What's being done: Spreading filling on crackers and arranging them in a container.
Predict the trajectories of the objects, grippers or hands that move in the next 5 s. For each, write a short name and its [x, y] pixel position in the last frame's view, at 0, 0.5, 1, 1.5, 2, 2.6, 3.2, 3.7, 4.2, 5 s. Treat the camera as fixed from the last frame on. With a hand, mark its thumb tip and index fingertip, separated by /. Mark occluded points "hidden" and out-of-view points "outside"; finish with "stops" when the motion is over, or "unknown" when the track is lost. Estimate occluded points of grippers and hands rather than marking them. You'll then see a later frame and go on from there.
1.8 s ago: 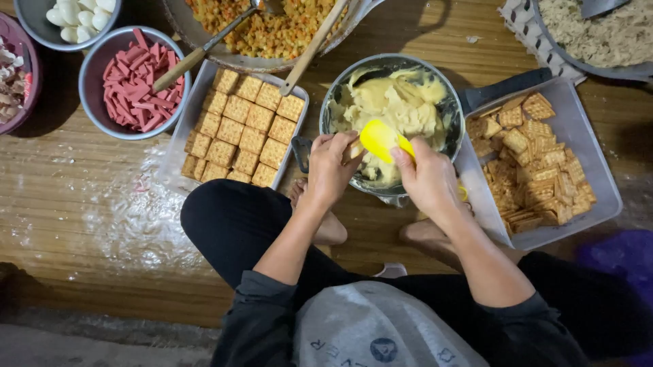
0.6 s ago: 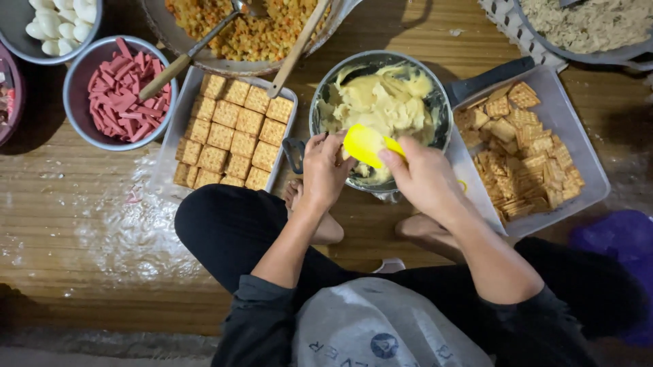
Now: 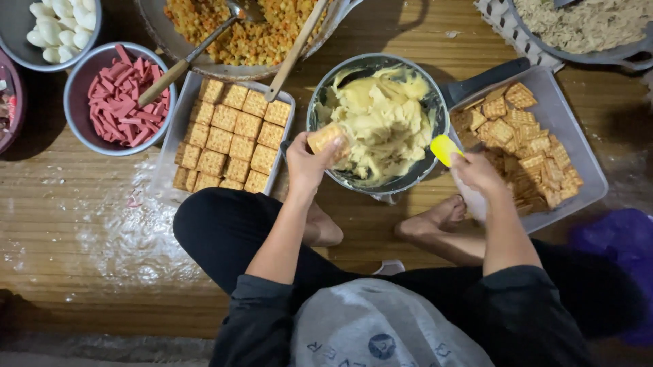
yellow spatula: [446, 151] [385, 133] [375, 139] [396, 130] [456, 134] [387, 134] [455, 141] [378, 138] stops
filled cracker sandwich: [326, 139] [345, 142] [345, 147] [355, 145] [348, 143] [355, 145] [348, 147] stops
left hand: [344, 144]/[326, 138] [357, 152]/[344, 134] [361, 150]/[352, 132] [365, 153]/[356, 138] [363, 151]/[349, 136] [363, 153]/[353, 138] [365, 157]/[346, 135] [361, 151]/[352, 134] [367, 153]/[358, 137] [366, 149]/[355, 134]
right hand: [455, 154]/[456, 167] [386, 148]/[402, 156] [376, 147]/[394, 155] [396, 139]/[412, 150] [463, 141]/[478, 151] [390, 143]/[405, 152] [462, 144]/[475, 154] [379, 150]/[398, 159] [388, 144]/[403, 157] [391, 145]/[407, 158]

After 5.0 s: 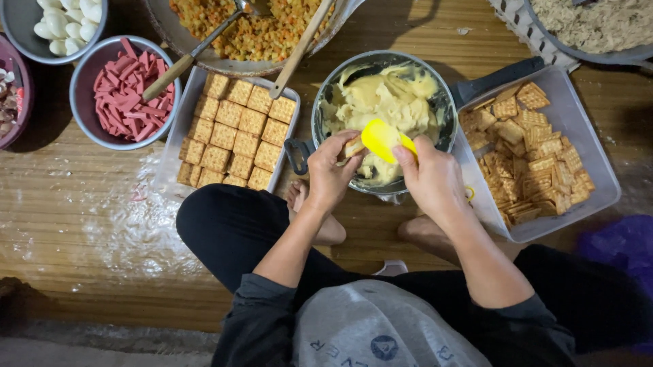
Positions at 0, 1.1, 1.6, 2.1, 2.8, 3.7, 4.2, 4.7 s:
yellow spatula: [386, 141] [393, 136] [394, 136] [441, 156] [397, 136] [416, 127] [394, 150] [394, 149]
filled cracker sandwich: [353, 147] [356, 147] [359, 147] [346, 144] [346, 146] [347, 152] [353, 162] [355, 164]
left hand: [370, 151]/[358, 136] [371, 154]/[360, 137] [370, 155]/[361, 137] [341, 144]/[335, 129] [352, 152]/[345, 140] [363, 164]/[355, 143] [366, 176]/[364, 149] [367, 179]/[364, 153]
right hand: [395, 149]/[412, 161] [396, 144]/[414, 160] [398, 144]/[413, 157] [446, 162]/[450, 171] [401, 146]/[420, 156] [427, 136]/[440, 146] [404, 149]/[415, 153] [406, 149]/[416, 153]

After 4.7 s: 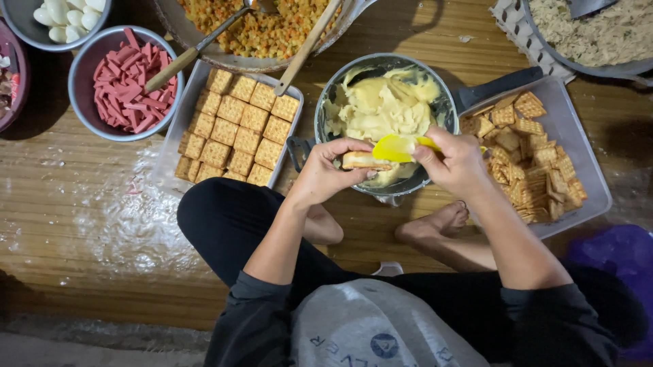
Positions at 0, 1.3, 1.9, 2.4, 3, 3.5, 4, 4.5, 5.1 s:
yellow spatula: [401, 148] [369, 166] [372, 158] [385, 144] [409, 139] [375, 157] [352, 164] [360, 141] [356, 136]
filled cracker sandwich: [364, 160] [345, 142] [347, 144] [351, 152] [353, 148] [310, 135] [308, 126] [303, 127] [324, 135]
left hand: [375, 176]/[373, 150] [360, 147]/[350, 130] [357, 145]/[351, 130] [365, 149]/[362, 135] [374, 154]/[364, 134] [314, 127]/[303, 134] [312, 128]/[287, 106] [312, 125]/[299, 122] [340, 141]/[324, 122]
right hand: [413, 148]/[423, 153] [388, 173]/[392, 175] [387, 172]/[395, 177] [394, 154]/[405, 163] [417, 147]/[430, 159] [386, 164]/[393, 169] [354, 171]/[362, 172] [366, 141]/[369, 147] [369, 152]/[370, 144]

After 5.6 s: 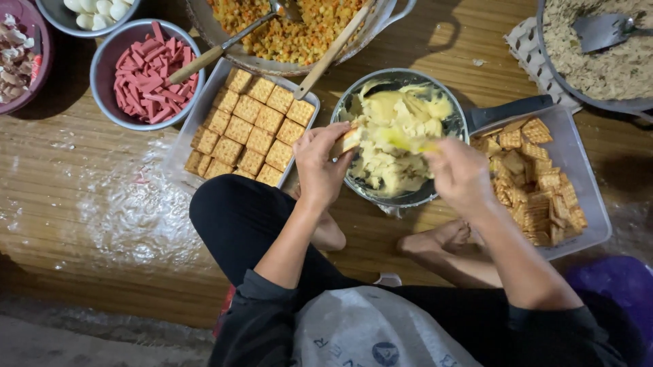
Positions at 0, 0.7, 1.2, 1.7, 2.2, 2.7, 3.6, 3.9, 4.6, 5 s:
yellow spatula: [410, 144] [417, 142] [399, 164] [391, 143] [397, 142] [408, 140] [458, 156] [396, 151] [450, 169] [452, 148]
filled cracker sandwich: [347, 141] [344, 144] [351, 144] [356, 149] [361, 147] [377, 148] [360, 150] [359, 150] [354, 138] [361, 144]
left hand: [354, 150]/[349, 131] [346, 153]/[343, 140] [354, 153]/[349, 139] [360, 161]/[361, 141] [368, 153]/[367, 138] [380, 153]/[376, 142] [374, 155]/[361, 143] [356, 161]/[360, 144] [368, 147]/[347, 134] [374, 156]/[360, 135]
right hand: [423, 152]/[423, 146] [426, 160]/[428, 161] [405, 186]/[420, 187] [396, 155]/[413, 165] [399, 155]/[413, 167] [411, 150]/[424, 164] [460, 167]/[478, 180] [401, 166]/[421, 171] [457, 173]/[461, 183] [454, 156]/[466, 168]

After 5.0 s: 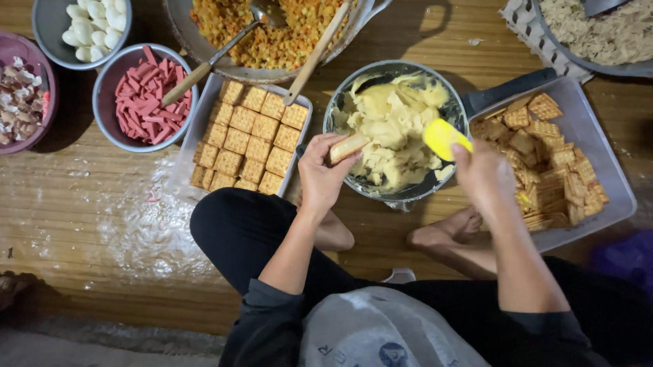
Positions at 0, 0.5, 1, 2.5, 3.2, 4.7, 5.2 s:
yellow spatula: [446, 140] [373, 153] [389, 143] [372, 154] [441, 146] hidden hidden
filled cracker sandwich: [348, 148] [344, 154] [359, 154] [345, 155] [358, 153] [220, 171] [224, 184]
left hand: [362, 158]/[345, 139] [353, 159]/[348, 142] [355, 159]/[356, 148] [359, 159]/[352, 141] [370, 162]/[356, 144] [221, 178]/[217, 182] [245, 175]/[243, 182]
right hand: [448, 149]/[464, 158] [386, 163]/[406, 169] [395, 155]/[415, 162] [382, 163]/[403, 171] [444, 149]/[457, 162] unknown

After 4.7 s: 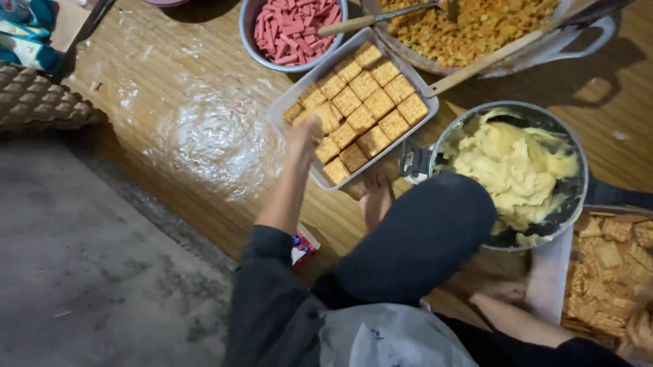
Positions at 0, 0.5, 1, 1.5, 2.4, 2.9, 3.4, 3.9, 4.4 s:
yellow spatula: hidden hidden outside outside outside outside [618, 194] [544, 163] [544, 115]
filled cracker sandwich: [321, 118] [311, 131] hidden hidden hidden hidden hidden hidden hidden
square cracker: hidden hidden hidden hidden outside outside [570, 222] [463, 195] [438, 190]
left hand: [322, 125]/[314, 126] [333, 133]/[326, 138] [338, 147]/[336, 132] [602, 222]/[612, 217] [645, 244]/[647, 238] [632, 241]/[640, 227] [535, 219]/[564, 203] [451, 183]/[453, 172] [436, 189]/[427, 171]

